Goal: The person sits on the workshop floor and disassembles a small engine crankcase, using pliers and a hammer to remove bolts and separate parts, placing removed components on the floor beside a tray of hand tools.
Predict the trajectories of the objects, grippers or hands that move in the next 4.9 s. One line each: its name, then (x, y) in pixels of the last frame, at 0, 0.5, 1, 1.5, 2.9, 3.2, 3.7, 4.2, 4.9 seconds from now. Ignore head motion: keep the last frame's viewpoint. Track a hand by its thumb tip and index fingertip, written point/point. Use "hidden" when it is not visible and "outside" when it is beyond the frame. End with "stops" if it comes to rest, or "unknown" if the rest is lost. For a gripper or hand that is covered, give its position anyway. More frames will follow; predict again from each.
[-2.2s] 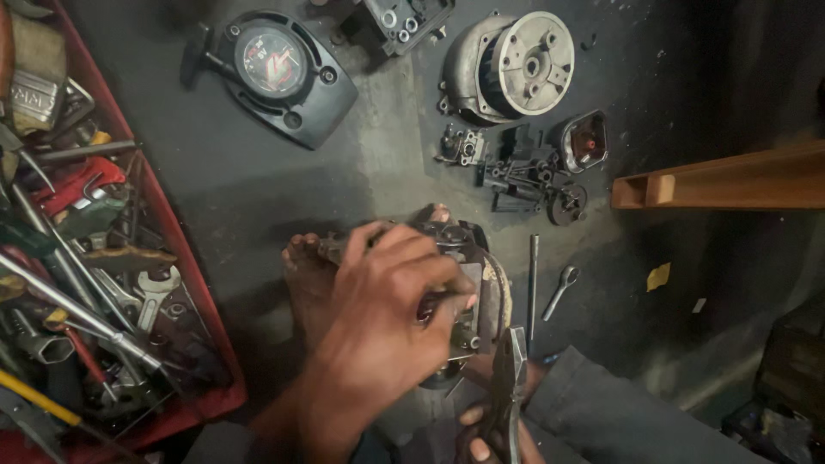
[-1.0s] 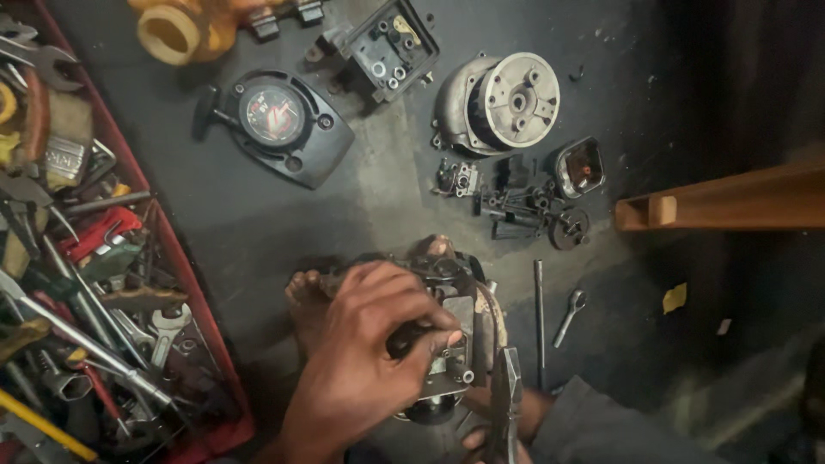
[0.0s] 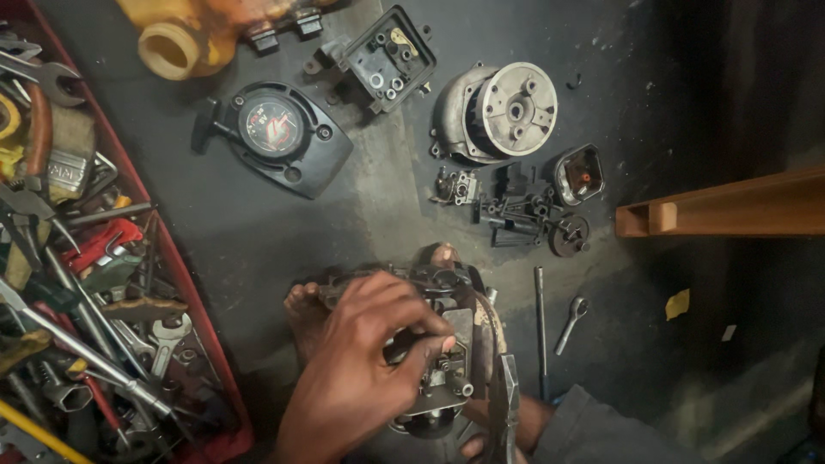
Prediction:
steel combination pliers: (505, 420) (506, 420) (507, 421) (512, 418) (501, 413) (498, 409) (499, 409) (508, 412) (565, 399)
small engine block: (432, 345) (432, 346) (427, 347) (424, 349) (419, 348) (417, 347) (418, 346) (419, 347) (406, 354)
left hand: (448, 342)/(437, 331) (446, 339)/(437, 331) (449, 353)/(444, 340) (437, 373)/(441, 360) (440, 370)/(431, 349) (448, 351)/(425, 319) (445, 358)/(426, 340) (442, 365)/(424, 349) (429, 375)/(432, 355)
right hand: (465, 416)/(436, 396) (476, 409)/(457, 401) (471, 451)/(441, 398) (470, 412)/(448, 401) (468, 435)/(451, 403) (469, 440)/(452, 406) (472, 447)/(455, 409) (486, 449)/(468, 405) outside/(577, 394)

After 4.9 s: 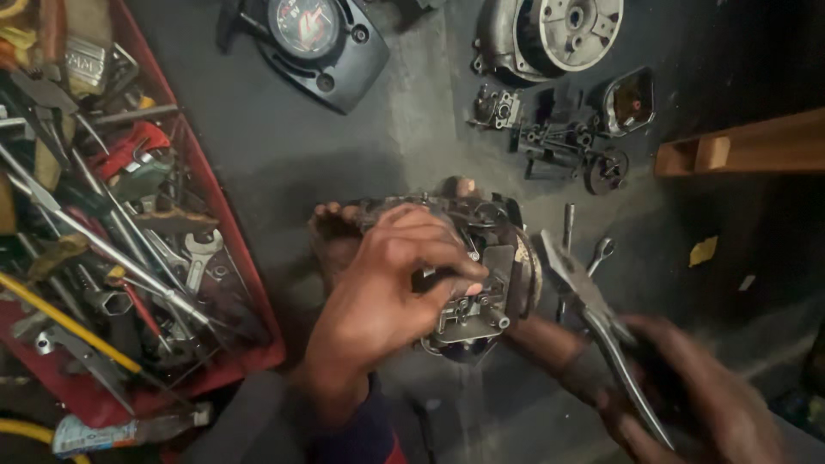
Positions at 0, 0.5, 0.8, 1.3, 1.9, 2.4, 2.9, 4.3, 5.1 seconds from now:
steel combination pliers: (601, 325) (693, 339) (637, 278) (633, 361) (644, 400) (498, 385) (510, 417) (473, 363) (492, 319)
small engine block: (454, 268) (450, 270) (453, 271) (452, 271) (453, 272) (460, 276) (460, 274) (450, 278) (476, 300)
left hand: (476, 289)/(481, 269) (454, 284)/(461, 262) (466, 285)/(459, 268) (470, 290)/(462, 267) (478, 287)/(486, 268) (476, 287)/(481, 264) (473, 284)/(482, 267) (483, 293)/(489, 278) (469, 340)/(467, 274)
right hand: (602, 403)/(613, 321) (639, 354)/(663, 277) (631, 372)/(643, 309) (585, 379)/(585, 294) (548, 402)/(585, 385) (460, 408)/(494, 401) (478, 404)/(536, 396) (441, 370)/(485, 347) (464, 368)/(493, 304)

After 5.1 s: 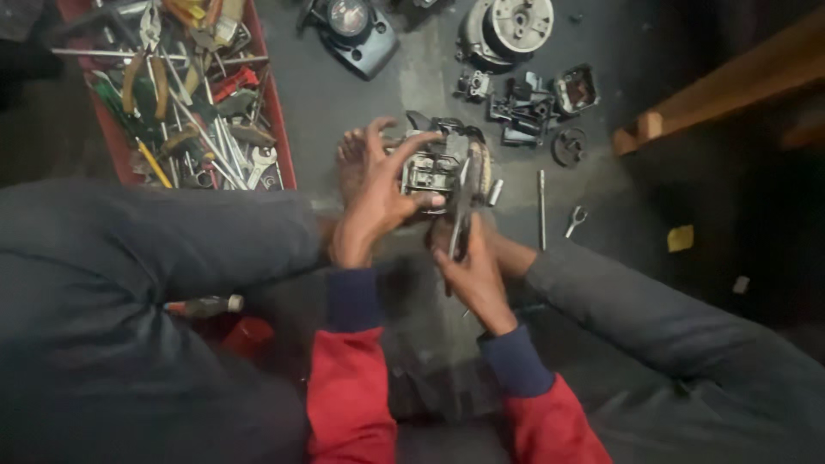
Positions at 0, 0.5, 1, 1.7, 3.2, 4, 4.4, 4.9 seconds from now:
steel combination pliers: (462, 219) (494, 193) (489, 175) (504, 169) (511, 159) (505, 129) (507, 120) (527, 147)
right hand: (438, 253)/(464, 213) (463, 222)/(504, 189) (494, 198)/(505, 158) (512, 196)/(517, 158) (518, 197)/(533, 169) (497, 183)/(525, 149) (501, 180)/(524, 155) (525, 195)/(551, 146)

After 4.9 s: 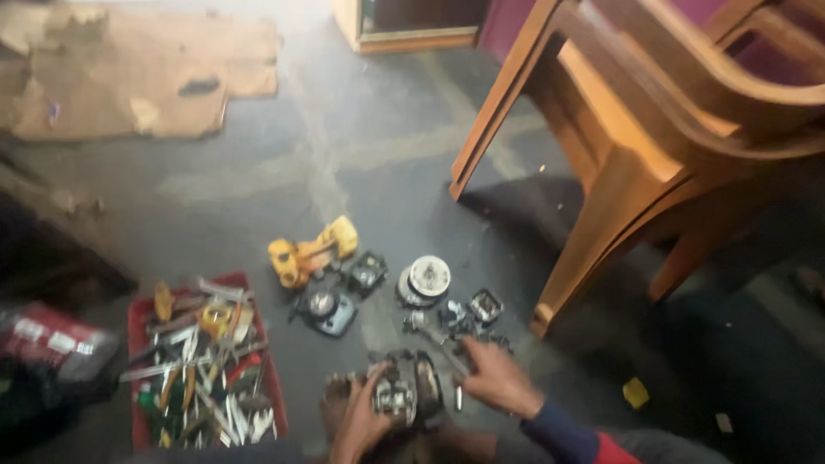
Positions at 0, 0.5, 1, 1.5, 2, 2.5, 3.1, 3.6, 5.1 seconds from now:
steel combination pliers: (445, 348) (482, 371) (465, 376) (473, 393) outside outside (405, 461) (405, 463) (468, 463)
left hand: (409, 415)/(390, 358) (403, 378)/(392, 366) (387, 346)/(383, 336) (416, 351)/(402, 345) (412, 343)/(399, 341) stops
right hand: (456, 380)/(461, 343) (486, 406)/(501, 377) (470, 416)/(480, 382) (479, 438)/(463, 423) outside outside outside outside (424, 462)/(444, 445)

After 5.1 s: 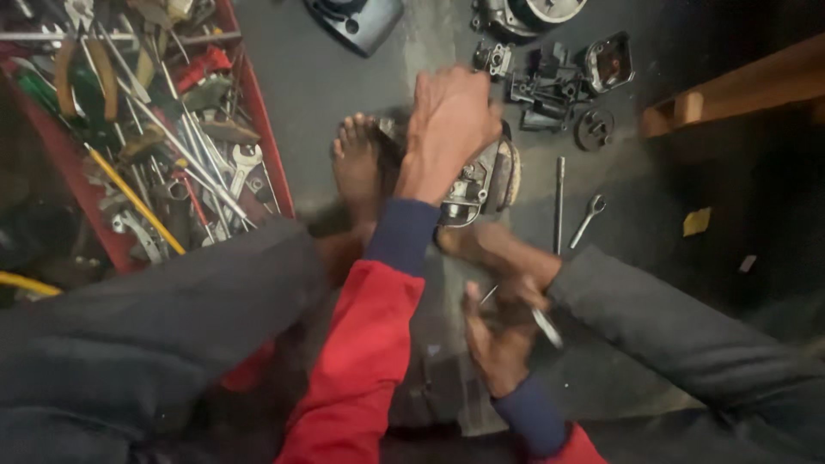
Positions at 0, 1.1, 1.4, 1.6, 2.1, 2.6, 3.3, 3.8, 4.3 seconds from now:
steel combination pliers: (531, 309) (485, 269) (502, 276) (562, 298) (596, 294) (501, 274) (568, 258) (485, 266) (502, 272)
right hand: (471, 285)/(503, 276) (482, 310)/(502, 284) (489, 318)/(511, 275) (520, 294)/(542, 271) (538, 302)/(597, 289) (505, 315)/(521, 279) (534, 288)/(564, 267) (496, 321)/(509, 276) (501, 317)/(504, 282)

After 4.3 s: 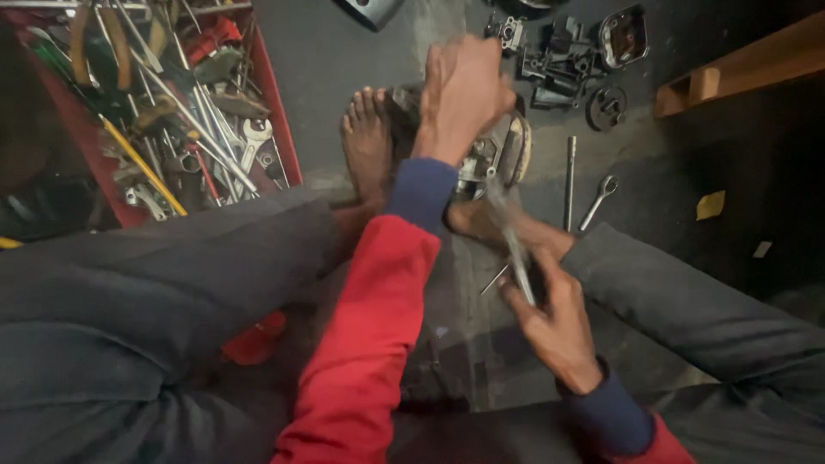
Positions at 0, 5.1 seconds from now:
steel combination pliers: (513, 242) (470, 234)
right hand: (511, 288)/(515, 252) (454, 235)/(447, 254)

